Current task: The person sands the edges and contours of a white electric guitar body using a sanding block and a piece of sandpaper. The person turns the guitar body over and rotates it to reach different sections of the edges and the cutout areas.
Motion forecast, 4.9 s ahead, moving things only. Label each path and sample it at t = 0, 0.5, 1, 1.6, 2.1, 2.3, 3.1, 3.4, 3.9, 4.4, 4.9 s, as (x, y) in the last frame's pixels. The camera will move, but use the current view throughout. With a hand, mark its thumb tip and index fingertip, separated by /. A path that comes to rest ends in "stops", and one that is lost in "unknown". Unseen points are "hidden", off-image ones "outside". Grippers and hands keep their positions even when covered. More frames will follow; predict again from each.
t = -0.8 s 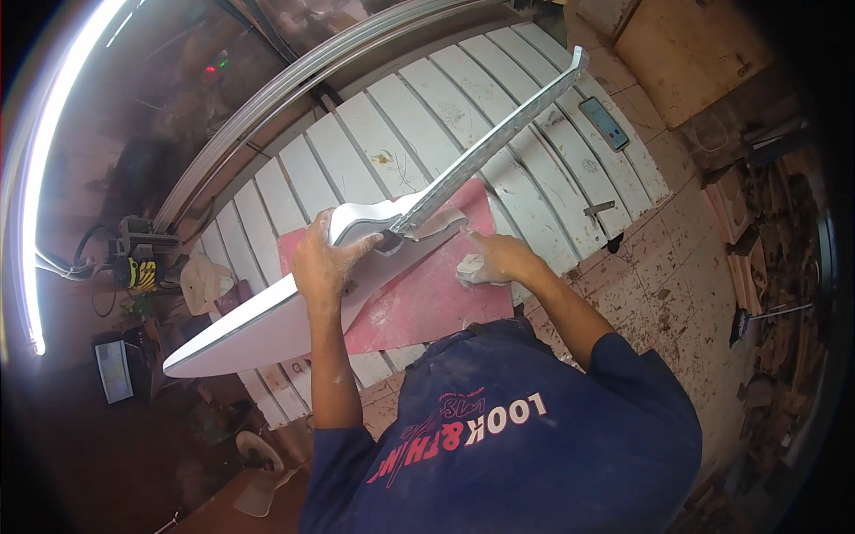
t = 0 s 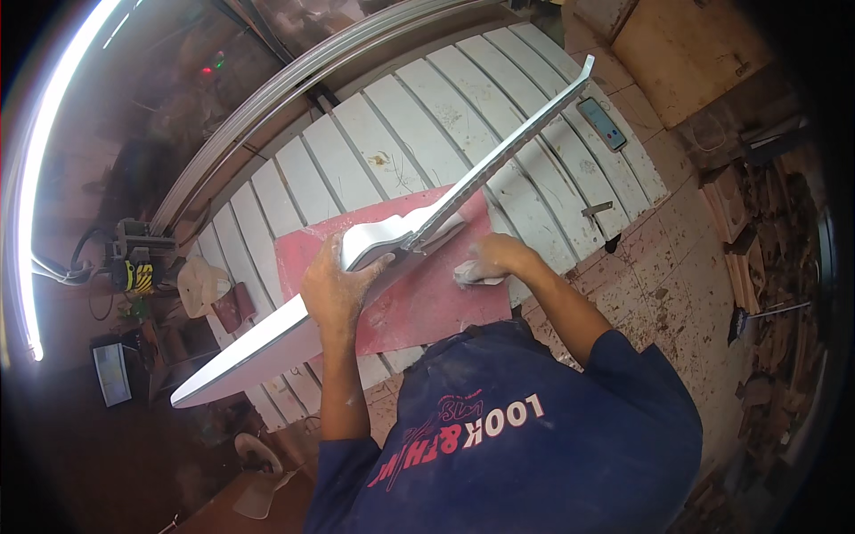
white electric guitar: (394, 240) (398, 242) (398, 242) (400, 243) (400, 240) (393, 240) (389, 235) (380, 240) (379, 277) (400, 268) (406, 271)
crumpled whitish sandpaper: (473, 272) (466, 215) (460, 224) (471, 205) stops
left hand: (386, 260)/(347, 238) (391, 262)/(348, 239) (389, 264)/(348, 242) (389, 263)/(349, 242) (389, 261)/(349, 239) (386, 262)/(348, 240) (385, 253)/(344, 235) (390, 261)/(339, 227) (198, 404)/(180, 399) (465, 280)/(401, 239) (415, 309)/(352, 276)
right hand: (473, 283)/(473, 249) (451, 219)/(459, 207) (453, 222)/(459, 209) (452, 221)/(458, 208) (451, 210)/(454, 195) (467, 206)/(476, 189) (469, 247)/(463, 233) (454, 183)/(448, 185) (466, 194)/(463, 200) (469, 199)/(466, 198) (473, 204)/(469, 200)

